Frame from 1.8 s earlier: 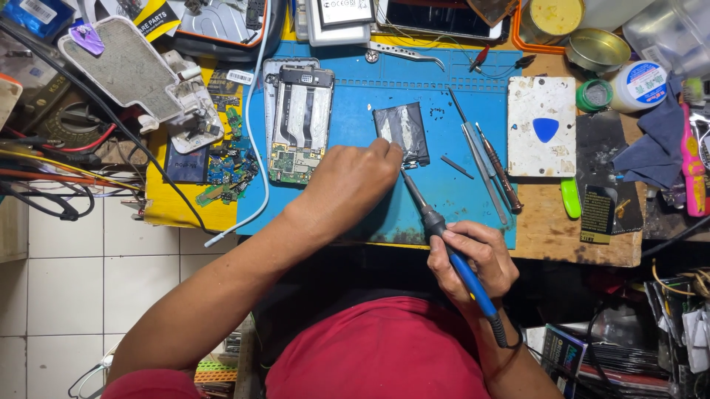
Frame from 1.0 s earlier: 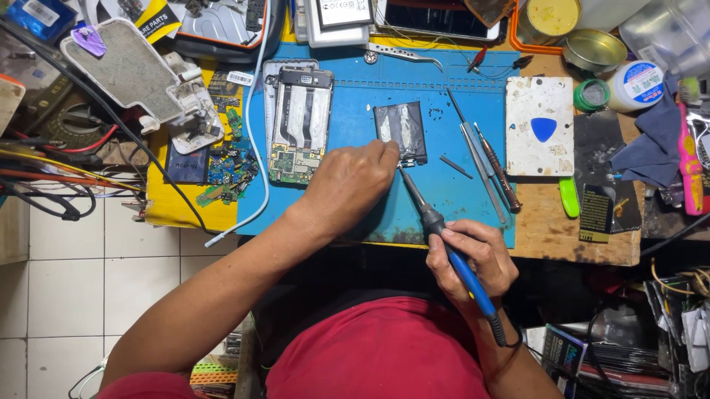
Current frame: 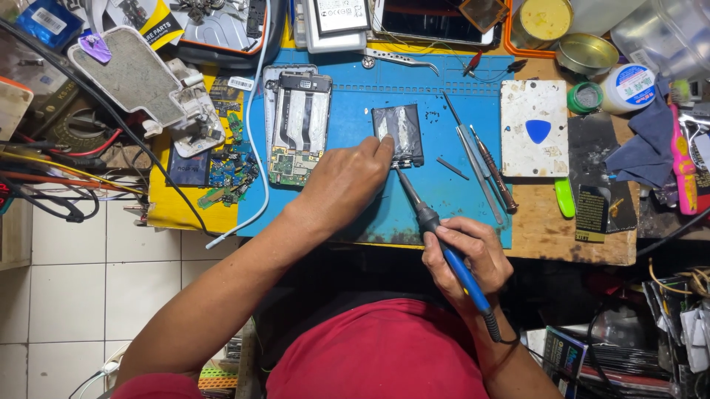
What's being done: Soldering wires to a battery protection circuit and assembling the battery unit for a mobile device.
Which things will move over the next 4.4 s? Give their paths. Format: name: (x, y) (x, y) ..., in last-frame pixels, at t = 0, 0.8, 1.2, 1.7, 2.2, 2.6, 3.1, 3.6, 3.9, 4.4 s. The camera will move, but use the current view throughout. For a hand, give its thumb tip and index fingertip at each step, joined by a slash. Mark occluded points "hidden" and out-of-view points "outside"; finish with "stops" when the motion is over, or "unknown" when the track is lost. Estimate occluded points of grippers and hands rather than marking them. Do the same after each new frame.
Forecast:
right hand: (427, 233)/(438, 233) (425, 233)/(436, 231) (425, 233)/(436, 231) (427, 232)/(437, 230) (425, 231)/(435, 229) (425, 231)/(434, 229) (426, 231)/(435, 229) (425, 230)/(434, 228) (425, 230)/(435, 229) (443, 232)/(455, 233)

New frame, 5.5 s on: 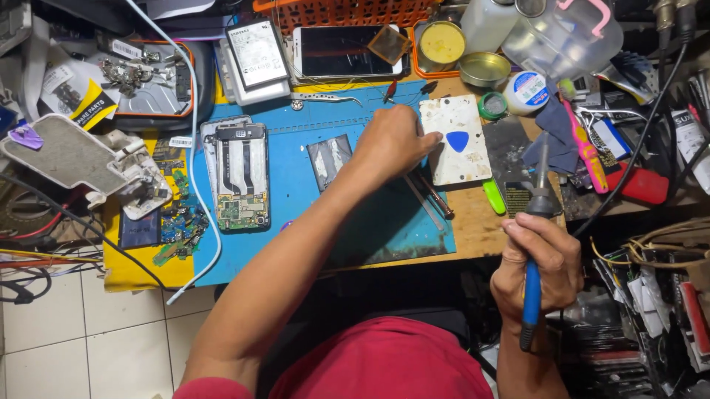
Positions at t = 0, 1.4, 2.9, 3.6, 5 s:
blue soldering iron: (538, 233) (484, 158) (461, 226) (445, 277) (413, 278)
black phone battery: (331, 162) (328, 166) (345, 190) (335, 186) (335, 186)
worn white rectangular plate: (456, 140) (333, 158) stops
blue triangular pry pick: (457, 141) (338, 156) stops
purple solder wire spool: (286, 227) (286, 227) hidden (292, 236) (269, 224)
left hand: (438, 134)/(408, 143) (325, 146)/(312, 137) (338, 167)/(328, 162) (295, 243)/(292, 221) (330, 222)/(326, 223)
right hand: (514, 223)/(510, 229) (442, 173)/(443, 179) (415, 234)/(419, 231) (432, 271)/(443, 267) (403, 280)/(418, 275)

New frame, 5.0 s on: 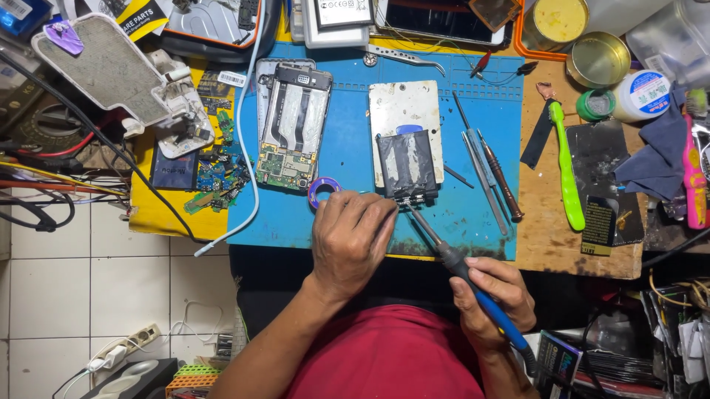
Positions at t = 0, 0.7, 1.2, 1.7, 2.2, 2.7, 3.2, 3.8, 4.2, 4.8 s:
blue soldering iron: (468, 279) (462, 282) (462, 283) (461, 284) (461, 284) (461, 285) (462, 285) (464, 286) (466, 286) (477, 292)
right hand: (455, 279)/(475, 277) (447, 281)/(468, 281) (448, 282)/(467, 281) (447, 282)/(466, 281) (446, 283)/(465, 282) (446, 282)/(465, 281) (446, 282)/(465, 282) (447, 283)/(466, 282) (448, 284)/(470, 283) (463, 291)/(486, 290)

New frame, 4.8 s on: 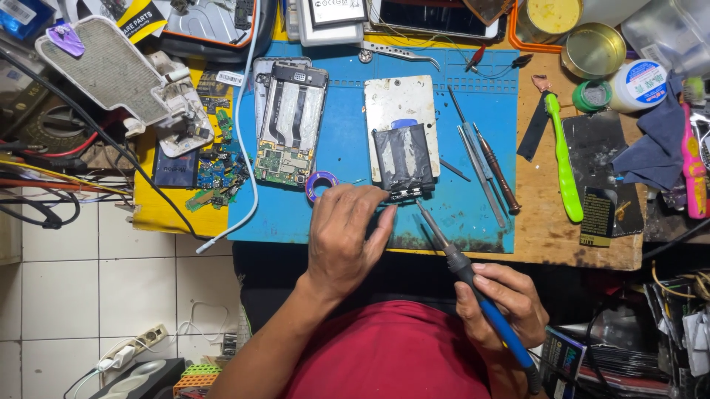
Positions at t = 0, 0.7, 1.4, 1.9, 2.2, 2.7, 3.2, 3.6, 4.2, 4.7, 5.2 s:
blue soldering iron: (474, 285) (501, 283) (496, 278) (484, 275) (481, 275) (480, 274) (474, 274) stops
purple solder wire spool: (322, 186) (327, 190) (380, 216) (379, 209) stops
left hand: (390, 204)/(383, 196) (334, 199)/(323, 165) (399, 210)/(390, 196) (402, 205)/(393, 192) stops
right hand: (460, 284)/(482, 282) (487, 280)/(511, 280) (481, 275)/(504, 275) (469, 273)/(490, 273) (468, 273)/(488, 270) (467, 272)/(486, 268) (460, 272)/(480, 271) stops

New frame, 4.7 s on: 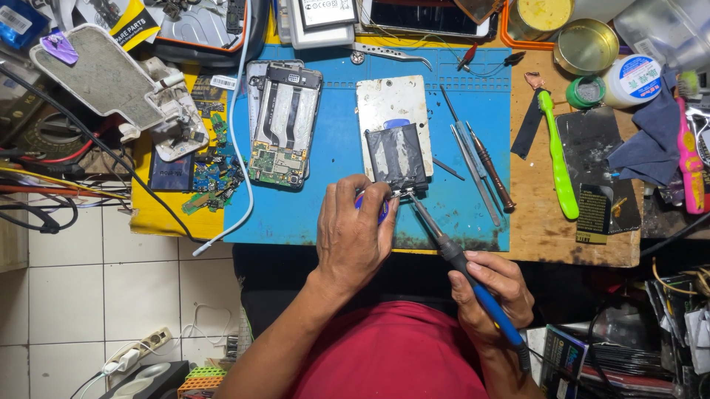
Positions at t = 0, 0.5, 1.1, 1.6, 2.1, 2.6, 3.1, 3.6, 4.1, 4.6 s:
blue soldering iron: (468, 275) (468, 275) (468, 275) (471, 275) (468, 275) (469, 275) (468, 275) (469, 275) (480, 280) (487, 284)
purple solder wire spool: (372, 205) (372, 205) (338, 213) (327, 211) (315, 210) (303, 209) (303, 209) (303, 209) (303, 209) (316, 204)
left hand: (394, 199)/(386, 190) (394, 200)/(386, 190) (361, 204)/(350, 194) (351, 209)/(340, 193) (346, 214)/(356, 195) (378, 201)/(371, 201) (382, 198)/(373, 201) (381, 200)/(373, 204) (383, 210)/(373, 214) (344, 222)/(334, 199)
right hand: (454, 274)/(473, 270) (453, 273)/(471, 271) (453, 272)/(472, 270) (456, 274)/(475, 271) (452, 274)/(472, 271) (453, 273)/(472, 270) (453, 273)/(472, 270) (454, 272)/(473, 271) (465, 277)/(486, 274) (474, 282)/(493, 280)

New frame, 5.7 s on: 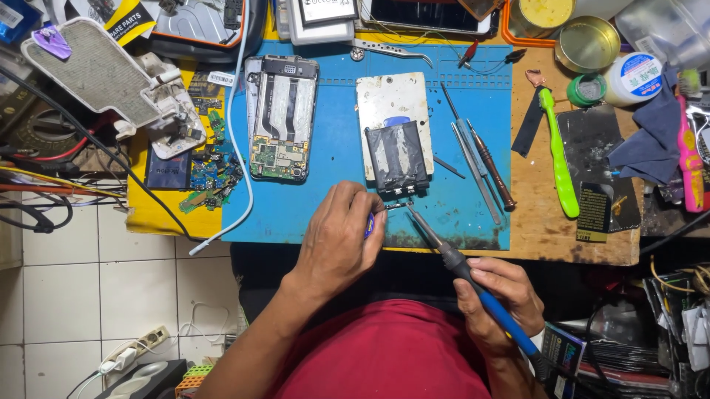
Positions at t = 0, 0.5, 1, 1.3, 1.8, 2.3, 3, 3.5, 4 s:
blue soldering iron: (473, 280) (463, 278) (458, 279) (457, 279) (458, 280) (481, 281) (472, 277) (469, 276) (477, 278)
purple solder wire spool: (367, 225) (373, 220) (374, 220) (374, 222) (372, 221) (390, 220) (396, 219) (395, 221) (370, 225)
left hand: (381, 213)/(375, 212) (384, 208)/(376, 208) (384, 209)/(377, 209) (384, 209)/(377, 209) (383, 208)/(376, 208) (401, 211)/(391, 210) (404, 205)/(392, 210) (403, 205)/(392, 210) (385, 210)/(376, 208)
right hand: (458, 280)/(478, 275) (448, 275)/(467, 271) (445, 274)/(462, 271) (444, 274)/(460, 269) (444, 277)/(461, 273) (466, 274)/(485, 272) (458, 272)/(477, 269) (455, 271)/(473, 267) (462, 275)/(481, 272)

